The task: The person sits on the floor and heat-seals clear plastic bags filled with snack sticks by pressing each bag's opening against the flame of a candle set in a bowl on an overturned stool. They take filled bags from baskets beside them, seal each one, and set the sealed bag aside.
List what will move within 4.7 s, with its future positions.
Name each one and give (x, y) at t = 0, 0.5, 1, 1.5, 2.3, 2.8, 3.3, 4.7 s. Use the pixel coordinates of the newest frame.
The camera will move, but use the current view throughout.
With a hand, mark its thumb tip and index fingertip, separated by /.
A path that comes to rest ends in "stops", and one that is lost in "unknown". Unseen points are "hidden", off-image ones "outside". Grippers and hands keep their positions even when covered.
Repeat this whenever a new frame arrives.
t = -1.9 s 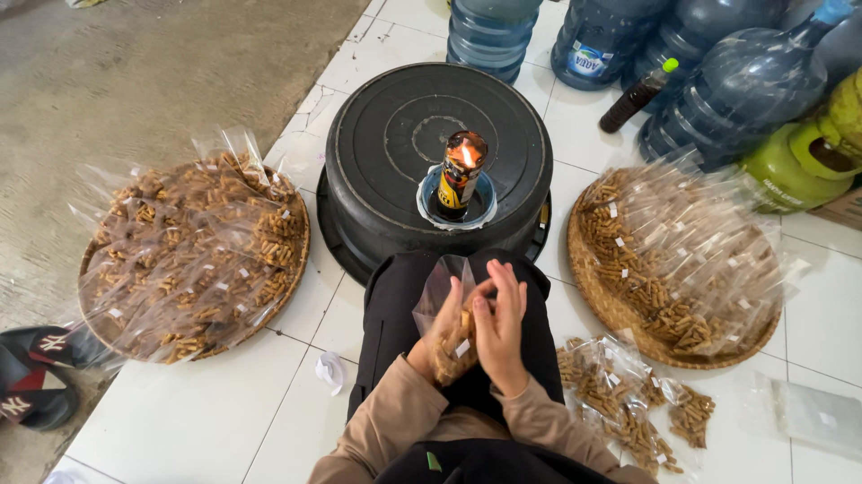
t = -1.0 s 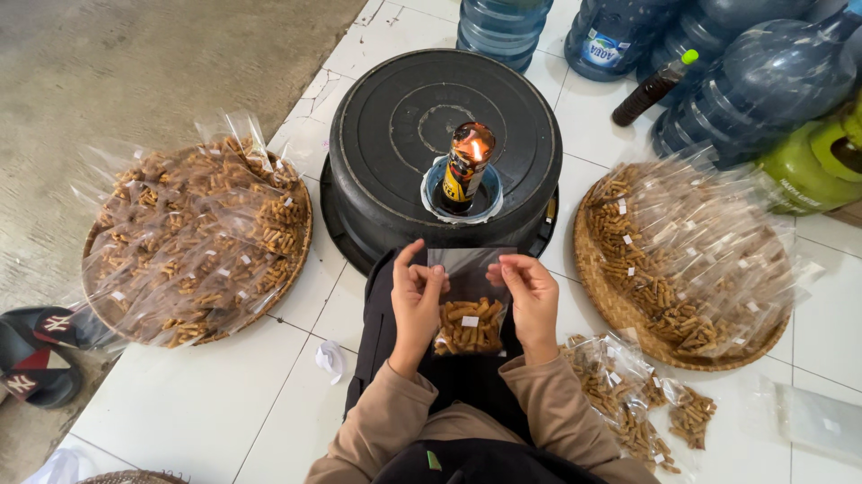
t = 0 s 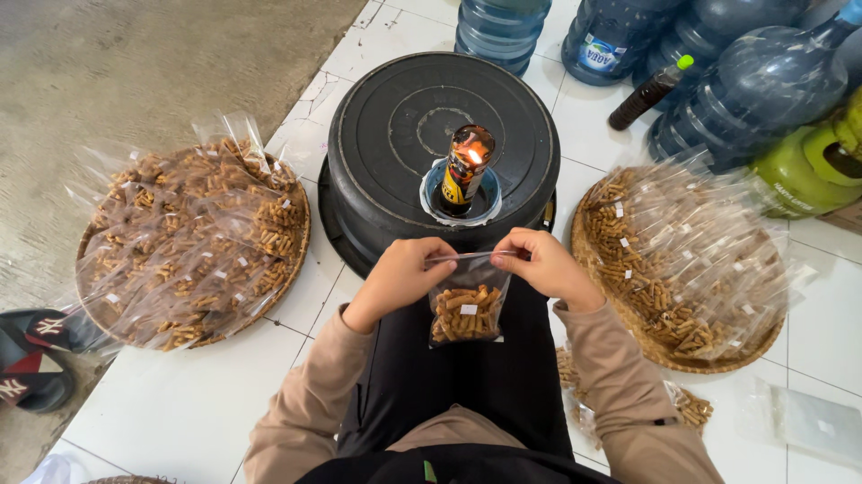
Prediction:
clear plastic bag of snack sticks: (467, 301) (474, 301) (474, 301) (473, 303) (477, 334) (476, 351) (466, 364) (466, 371)
left hand: (456, 264)/(457, 256) (462, 255)/(464, 251) (462, 254)/(461, 253) (466, 256)/(464, 256) (441, 297)/(438, 298) (470, 317)/(463, 312) (462, 351)/(458, 348) (465, 334)/(467, 306)
right hand: (493, 261)/(496, 260) (489, 255)/(492, 255) (474, 254)/(476, 250) (472, 255)/(473, 254) (481, 292)/(483, 291) (474, 313)/(474, 312) (489, 346)/(492, 344) (493, 325)/(502, 323)

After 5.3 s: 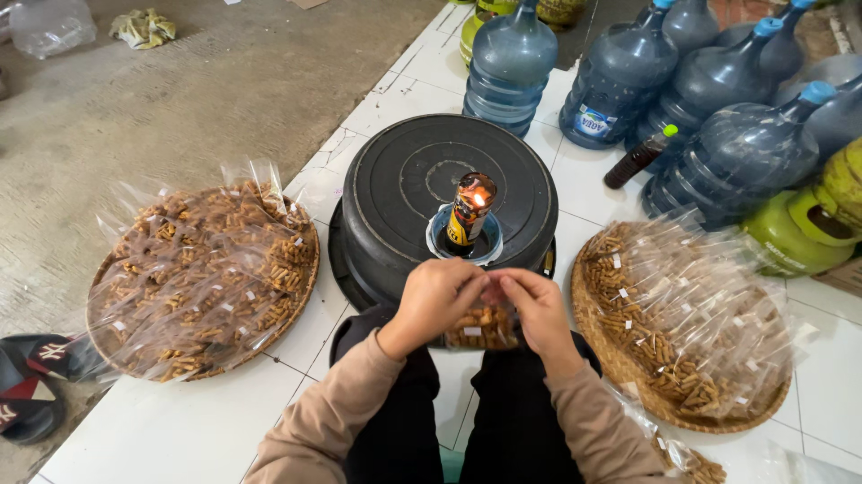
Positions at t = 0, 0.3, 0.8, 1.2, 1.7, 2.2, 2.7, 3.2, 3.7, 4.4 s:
clear plastic bag of snack sticks: (481, 323) (476, 278) (475, 269) (472, 269) (472, 265) (472, 265) (473, 264) (477, 263) stops
left hand: (483, 279)/(480, 280) (467, 236)/(464, 241) (464, 231)/(462, 235) (461, 228)/(461, 233) (463, 227)/(460, 230) stops
right hand: (504, 280)/(490, 276) (487, 235)/(479, 237) (488, 228)/(485, 233) (485, 226)/(483, 231) (485, 225)/(483, 228) (485, 224)/(484, 227) (488, 223)/(487, 227) (492, 222)/(491, 224) (495, 220)/(494, 223) (499, 216)/(499, 222)

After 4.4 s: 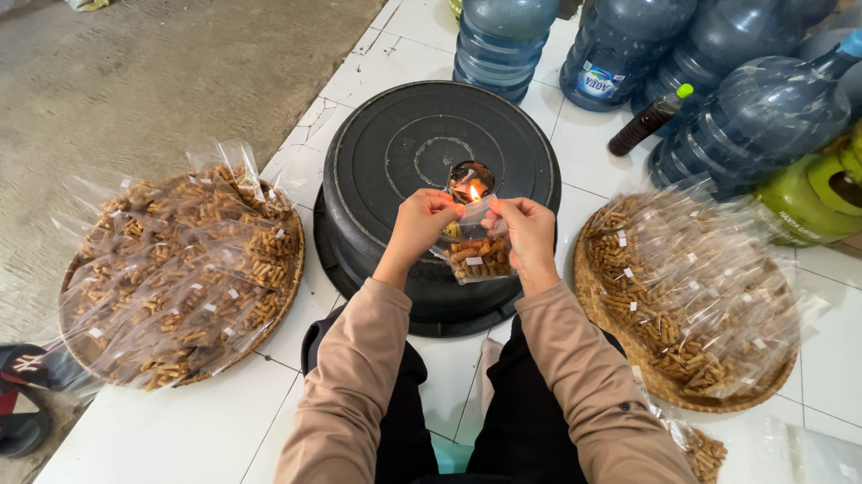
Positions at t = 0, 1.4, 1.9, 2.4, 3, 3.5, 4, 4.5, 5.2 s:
clear plastic bag of snack sticks: (478, 247) (487, 240) (490, 238) (495, 237) (500, 235) (504, 235) (507, 233) stops
right hand: (497, 201)/(497, 207) (511, 195)/(511, 200) (515, 193)/(516, 197) (520, 191)/(521, 196) (528, 189)/(528, 195) (531, 188)/(532, 193) (536, 187)/(536, 193) (538, 188)/(539, 193) (545, 187)/(546, 192)

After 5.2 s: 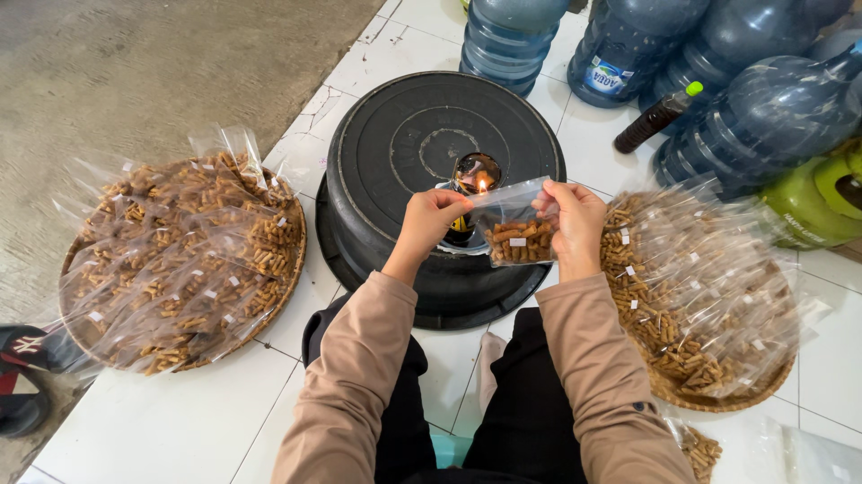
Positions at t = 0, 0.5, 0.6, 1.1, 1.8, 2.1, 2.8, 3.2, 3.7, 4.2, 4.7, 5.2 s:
clear plastic bag of snack sticks: (516, 226) (520, 226) (520, 227) (526, 225) (530, 224) (533, 225) (528, 225) (519, 225) (506, 228) (494, 231) (479, 236) (464, 239)
left hand: (469, 204)/(467, 205) (472, 202)/(471, 203) (473, 203)/(472, 203) (478, 202)/(477, 203) (483, 202)/(481, 203) (486, 203)/(483, 203) (479, 203)/(479, 203) (469, 204)/(473, 204) (454, 207)/(460, 209) (440, 211)/(447, 212) (425, 215)/(432, 220) (409, 217)/(416, 218)
right hand: (551, 182)/(551, 187) (555, 182)/(557, 187) (556, 182)/(557, 188) (563, 182)/(564, 187) (570, 182)/(570, 186) (573, 183)/(574, 187) (566, 182)/(566, 187) (555, 180)/(556, 186) (540, 182)/(541, 189) (524, 183)/(526, 188) (505, 186)/(507, 193) (490, 190)/(490, 195)

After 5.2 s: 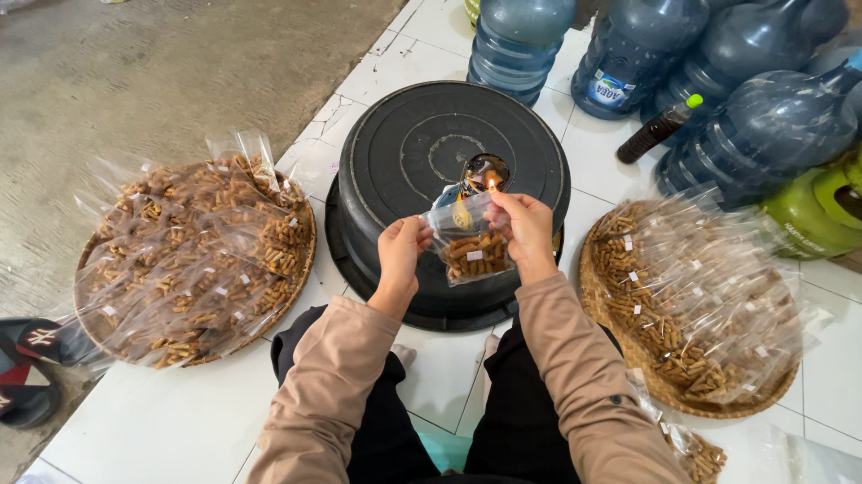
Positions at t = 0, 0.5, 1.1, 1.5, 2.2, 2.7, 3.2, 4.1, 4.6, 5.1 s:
clear plastic bag of snack sticks: (470, 241) (440, 237) (437, 237) (449, 240) (469, 242) (494, 268) (643, 384) (604, 431) hidden hidden
clear plastic bag of snack sticks: hidden hidden hidden hidden hidden hidden hidden (704, 369) (660, 314) (478, 264)
left hand: (417, 219)/(424, 220) (397, 213)/(399, 215) (430, 216)/(424, 216) (420, 213)/(419, 215) (428, 215)/(426, 218) (466, 226)/(474, 224) (470, 236)/(481, 236) (479, 249)/(481, 245) (531, 314)/(533, 258) (455, 235)/(507, 240)
right hand: (496, 193)/(497, 198) (484, 221)/(490, 196) (435, 244)/(447, 204) (460, 238)/(469, 200) (508, 242)/(523, 211) (535, 247)/(527, 239) (687, 379)/(670, 382) (723, 371)/(737, 362) (708, 328)/(723, 326) (568, 227)/(535, 193)

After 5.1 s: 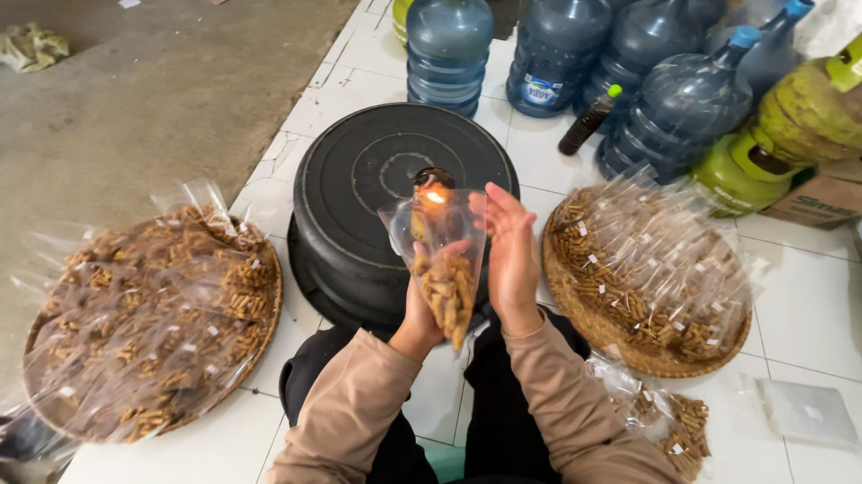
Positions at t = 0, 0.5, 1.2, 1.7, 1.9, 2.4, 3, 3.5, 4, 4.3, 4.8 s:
clear plastic bag of snack sticks: (444, 272) (462, 285) (433, 282) (453, 280) (458, 271) (448, 272) (451, 273) (453, 315) (458, 323) stops
left hand: (418, 247)/(468, 244) (424, 258)/(428, 237) (452, 255)/(465, 242) (423, 238)/(450, 230) (430, 250)/(441, 244) (412, 245)/(420, 239) (425, 267)/(423, 243) (426, 277)/(434, 274) (448, 267)/(444, 267) (442, 266)/(437, 267) (438, 269)/(433, 265)
right hand: (517, 222)/(483, 195) (496, 257)/(458, 219) (461, 233)/(449, 211) (487, 216)/(477, 216) (485, 221)/(475, 219) (486, 233)/(488, 219) (490, 256)/(484, 234) (482, 273)/(483, 272) (473, 268)/(475, 269) (451, 266)/(449, 265) (446, 269)/(444, 266)

